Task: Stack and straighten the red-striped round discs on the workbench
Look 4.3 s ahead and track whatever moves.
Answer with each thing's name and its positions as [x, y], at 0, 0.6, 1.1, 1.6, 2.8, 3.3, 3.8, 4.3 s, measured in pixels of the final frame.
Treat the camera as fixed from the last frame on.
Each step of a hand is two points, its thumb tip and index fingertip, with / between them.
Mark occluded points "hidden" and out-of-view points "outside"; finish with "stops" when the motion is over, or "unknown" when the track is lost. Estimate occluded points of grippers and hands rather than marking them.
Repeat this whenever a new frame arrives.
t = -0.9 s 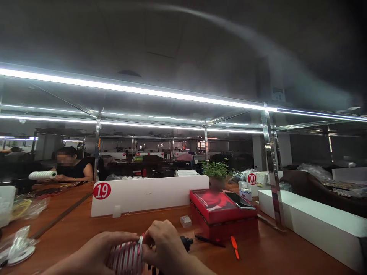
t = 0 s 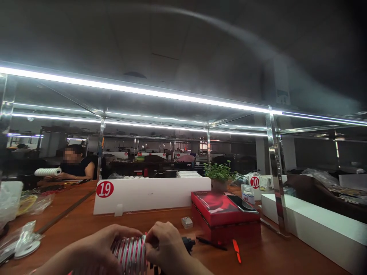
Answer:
stack of red-striped white discs: [128, 255] [127, 254] [127, 255] [125, 256] [120, 258] [129, 259] [135, 258] [134, 258]
left hand: outside/[143, 242] outside/[146, 231] outside/[146, 235] outside/[144, 236] [127, 271]/[148, 248] [120, 264]/[148, 238] [128, 271]/[149, 235] [128, 271]/[149, 236]
right hand: [149, 246]/[146, 243] [144, 259]/[143, 252] [144, 260]/[146, 254] [138, 265]/[146, 248] [148, 239]/[145, 238] [157, 238]/[153, 238] [154, 242]/[149, 242] [150, 250]/[146, 248]

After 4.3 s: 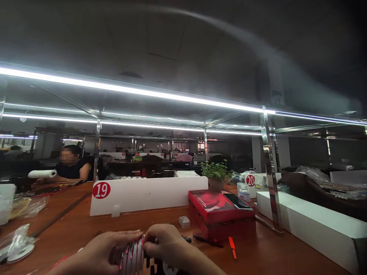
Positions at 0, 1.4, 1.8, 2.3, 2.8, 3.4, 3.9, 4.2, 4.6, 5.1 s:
stack of red-striped white discs: [130, 258] [127, 260] [119, 251] [114, 250] [117, 255] [125, 256] [123, 257] [121, 258] stops
right hand: [146, 250]/[142, 248] [143, 251]/[143, 254] [147, 238]/[144, 241] [136, 238]/[136, 234] [143, 244]/[145, 239] [139, 238]/[136, 235] [140, 247]/[135, 247] [139, 250]/[135, 248] [139, 251]/[134, 250] [136, 255]/[134, 253]

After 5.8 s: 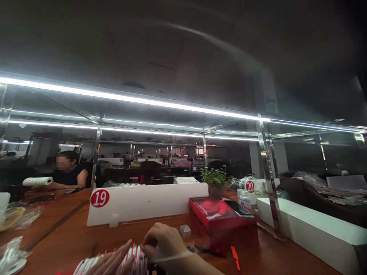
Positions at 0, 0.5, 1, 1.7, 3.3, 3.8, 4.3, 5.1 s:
stack of red-striped white discs: [118, 262] [116, 261] [123, 267] [122, 268] [119, 268] [112, 259] [114, 263] [117, 271]
right hand: [144, 250]/[141, 246] [135, 248]/[133, 245] [143, 244]/[139, 243] [138, 254]/[135, 250] [131, 273]/[135, 269] [132, 250]/[128, 247] [137, 233]/[133, 237] [136, 259]/[131, 259]

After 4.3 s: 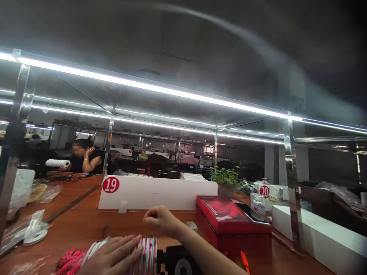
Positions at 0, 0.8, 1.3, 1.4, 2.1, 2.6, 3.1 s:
stack of red-striped white discs: [124, 252] [127, 260] [126, 261] [126, 261] [123, 261] [120, 261] [115, 271]
right hand: [147, 225]/[143, 228] [146, 251]/[140, 250] [141, 259]/[137, 255] [140, 260]/[138, 257] [138, 254]/[139, 254] [139, 262]/[141, 263] [133, 274]/outside

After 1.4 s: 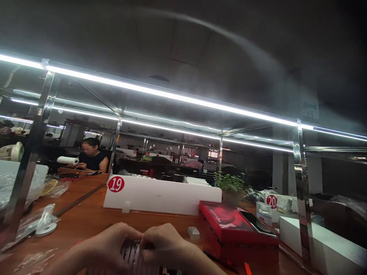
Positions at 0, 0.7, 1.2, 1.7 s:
stack of red-striped white discs: [131, 257] [128, 257] [126, 257] [121, 265]
left hand: outside/[144, 258] outside/[148, 253] outside/[147, 252] [131, 263]/[147, 248]
right hand: [144, 258]/[142, 254] [142, 252]/[143, 252] [144, 259]/[145, 261] [138, 270]/outside

